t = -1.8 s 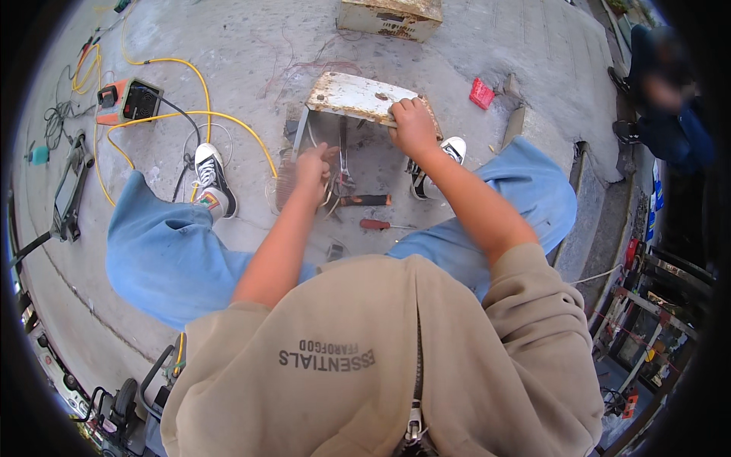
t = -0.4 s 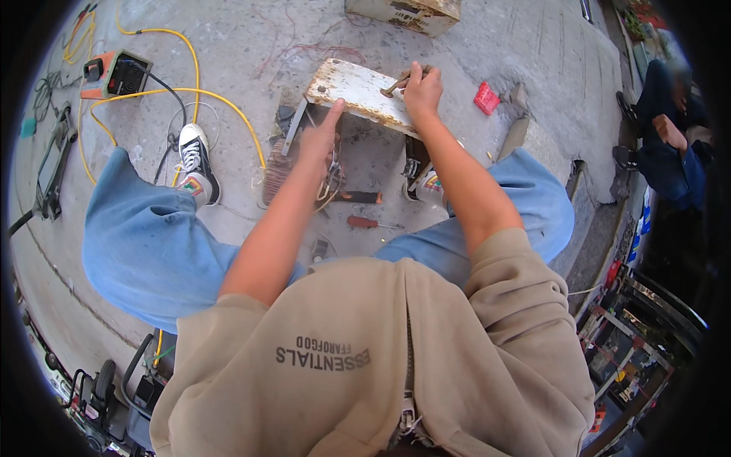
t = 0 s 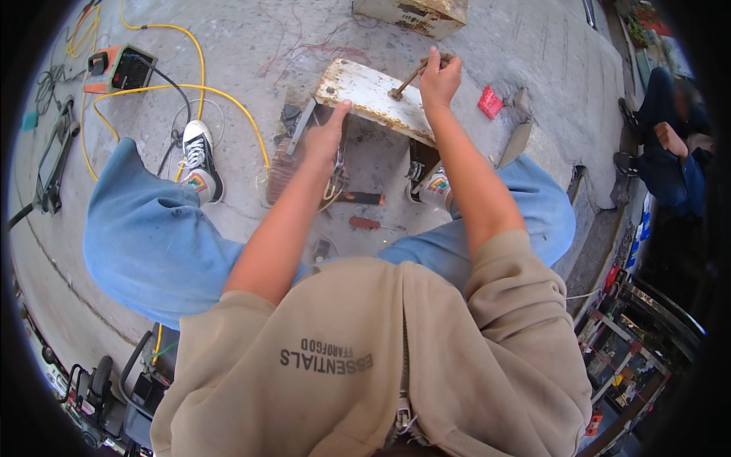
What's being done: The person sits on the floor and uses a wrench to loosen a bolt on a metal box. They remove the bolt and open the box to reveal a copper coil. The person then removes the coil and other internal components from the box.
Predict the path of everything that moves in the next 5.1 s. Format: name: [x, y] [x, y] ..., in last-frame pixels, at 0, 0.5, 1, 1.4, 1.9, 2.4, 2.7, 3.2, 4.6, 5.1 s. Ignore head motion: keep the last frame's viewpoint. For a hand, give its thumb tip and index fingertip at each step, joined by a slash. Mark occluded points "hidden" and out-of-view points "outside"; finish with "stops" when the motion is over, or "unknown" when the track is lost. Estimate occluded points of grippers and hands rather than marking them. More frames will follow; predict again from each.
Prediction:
rusty white metal box casing: [371, 101] [376, 101] [368, 93] [383, 68] [407, 68] [391, 73] [389, 74] [396, 74] [422, 94] [426, 70]
long rusty bolt: [412, 77] [414, 101] [394, 149] [379, 183] stops
left hand: [347, 104]/[333, 131] [351, 100]/[335, 129] [346, 105]/[335, 123] [333, 99]/[336, 102] [323, 75]/[300, 74] [312, 74]/[298, 73] [311, 73]/[297, 79] [315, 71]/[298, 77] [382, 60]/[373, 48] [270, 125]/[266, 128]
right hand: [435, 48]/[439, 58] [435, 58]/[434, 68] [397, 117]/[401, 101] [389, 62]/[394, 60] [325, 78]/[323, 88] [319, 73]/[311, 90] [311, 71]/[306, 87] [322, 69]/[306, 76] [436, 72]/[408, 63] [458, 60]/[437, 46]

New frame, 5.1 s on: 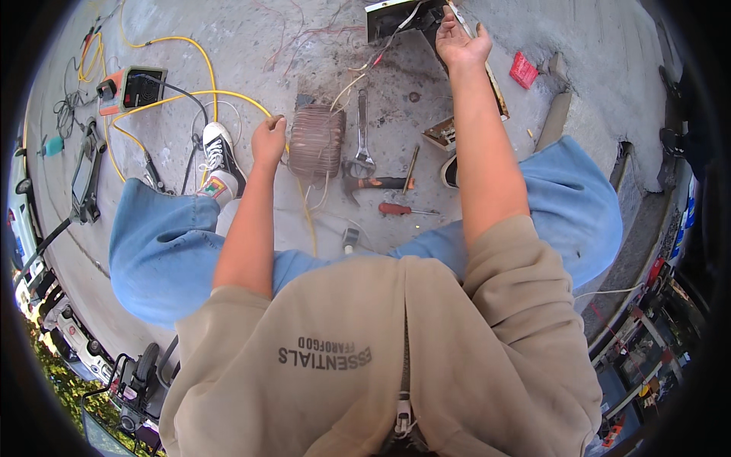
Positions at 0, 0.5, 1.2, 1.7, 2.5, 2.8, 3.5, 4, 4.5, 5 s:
rusty white metal box casing: [440, 40] [429, 41] [437, 56] [472, 49] [466, 47] stops
left hand: [284, 118]/[282, 120] [311, 129]/[294, 147] [306, 125]/[298, 142] [296, 118]/[299, 142] [307, 99]/[308, 121] [298, 107]/[305, 129] [296, 118]/[299, 140] [313, 124]/[311, 147] [329, 144]/[319, 139] [348, 130]/[318, 144]
right hand: [476, 26]/[451, 13] [372, 65]/[370, 74] [452, 146]/[448, 125] [519, 93]/[518, 84] [327, 174]/[342, 171] [350, 156]/[360, 152] [396, 98]/[387, 107] [393, 112]/[399, 99] [350, 88]/[339, 99] [341, 76]/[337, 79]

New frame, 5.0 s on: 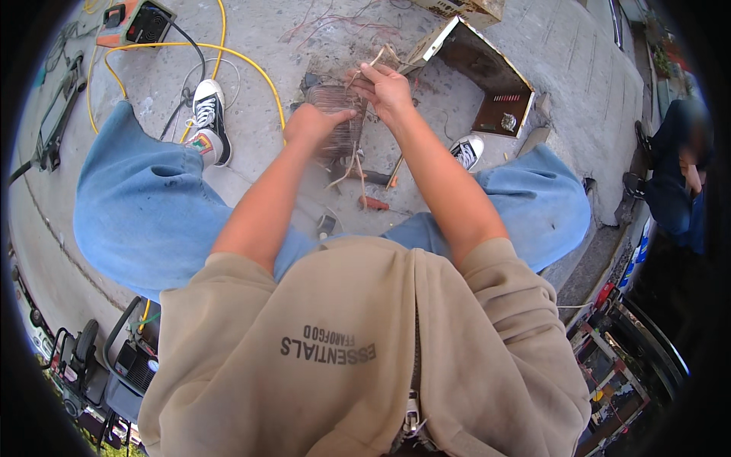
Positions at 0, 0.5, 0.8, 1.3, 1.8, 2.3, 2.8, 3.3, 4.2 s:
copper coil: [335, 121] [328, 114] [328, 118] [316, 123] stops
left hand: [355, 116]/[317, 125] [347, 101]/[306, 109] [351, 95]/[327, 79] [362, 123]/[350, 123] [393, 98]/[389, 100] [402, 100]/[394, 101] [407, 107]/[404, 102] [397, 110]/[392, 106] [404, 113]/[401, 112]
right hand: [364, 64]/[359, 66] [377, 67]/[374, 73] [378, 81]/[376, 88] [396, 87]/[388, 86] [410, 91]/[408, 90] [420, 86]/[416, 88] [416, 87]/[414, 87] [404, 98]/[404, 101] [413, 90]/[409, 97]

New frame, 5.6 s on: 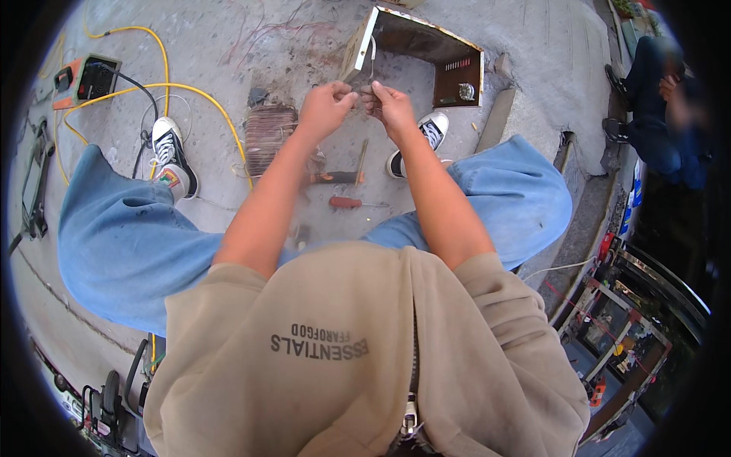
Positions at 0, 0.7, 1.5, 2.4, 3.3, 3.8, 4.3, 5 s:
rusty white metal box casing: [418, 48] [418, 48] [418, 48] [419, 44] [399, 44] [403, 41] [409, 43] [402, 46]
claw hammer with black and orange handle: [331, 177] [331, 177] [331, 177] [321, 165] [416, 61] [394, 35] [390, 81] [324, 142]
silver adjustable wrench: hidden [313, 142] [367, 121] stops
left hand: [353, 95]/[348, 95] [334, 84]/[332, 94] [354, 110]/[346, 119] [342, 37]/[345, 20] [338, 61]/[333, 67] [342, 14]/[332, 16] [347, 1]/[338, 4] [272, 49]/[265, 57]
right hand: [373, 82]/[364, 92] [309, 139]/[308, 138] [358, 161]/[355, 158] [340, 172]/[337, 166] [409, 74]/[416, 91] [388, 46]/[390, 62] [376, 93]/[380, 110] [328, 156]/[340, 151]

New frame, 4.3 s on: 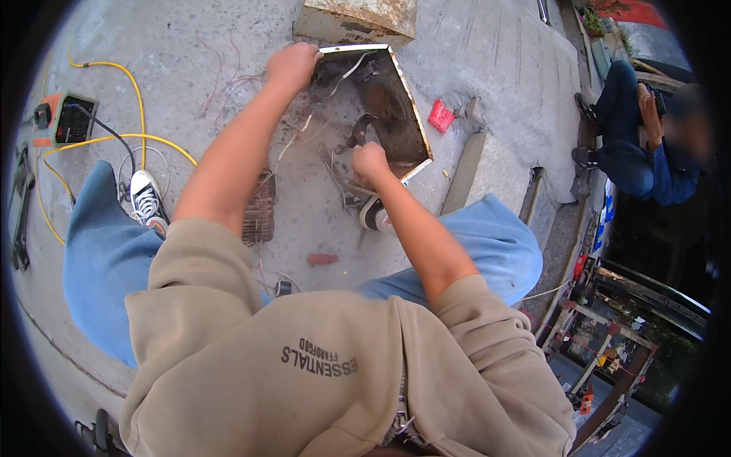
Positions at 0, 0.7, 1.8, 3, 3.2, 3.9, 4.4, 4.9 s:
rusty white metal box casing: [383, 101] [375, 102] [378, 123] [372, 139] [372, 139] [372, 139] [364, 142] [371, 142]
claw hammer with black and orange handle: [363, 139] [299, 200] [307, 218] stops
left hand: [322, 55]/[312, 57] [246, 107]/[239, 113] [225, 158]/[217, 178] [219, 173]/[215, 181] [219, 173]/[216, 181] [218, 180]/[217, 188] [220, 177]/[219, 185] [223, 175]/[223, 182]
right hand: [349, 151]/[353, 167] [303, 213]/[315, 207] [436, 140]/[436, 154] [360, 163]/[380, 153] [366, 153]/[386, 148] [368, 132]/[392, 133] [385, 119]/[398, 123] [421, 139]/[430, 147]

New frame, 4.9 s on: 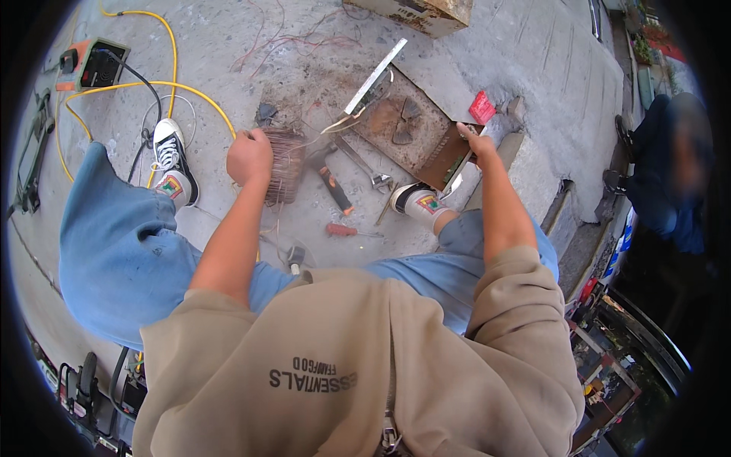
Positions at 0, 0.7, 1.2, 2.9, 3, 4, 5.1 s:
rusty white metal box casing: [408, 121] [419, 115] [419, 113] [417, 102] stops
copper coil: [280, 166] [278, 166] [279, 165] [282, 163] [281, 164] [287, 162] [323, 206]
left hand: [253, 132]/[251, 139] [251, 132]/[250, 141] [250, 132]/[249, 141] [256, 129]/[252, 139] [256, 129]/[252, 140] [292, 145]/[274, 156] [286, 150]/[304, 150]
right hand: [459, 127]/[466, 137] [431, 122]/[433, 116] [405, 138]/[428, 124] [375, 121]/[369, 125] [369, 133]/[362, 135] [359, 116]/[347, 123] [328, 145]/[325, 147]

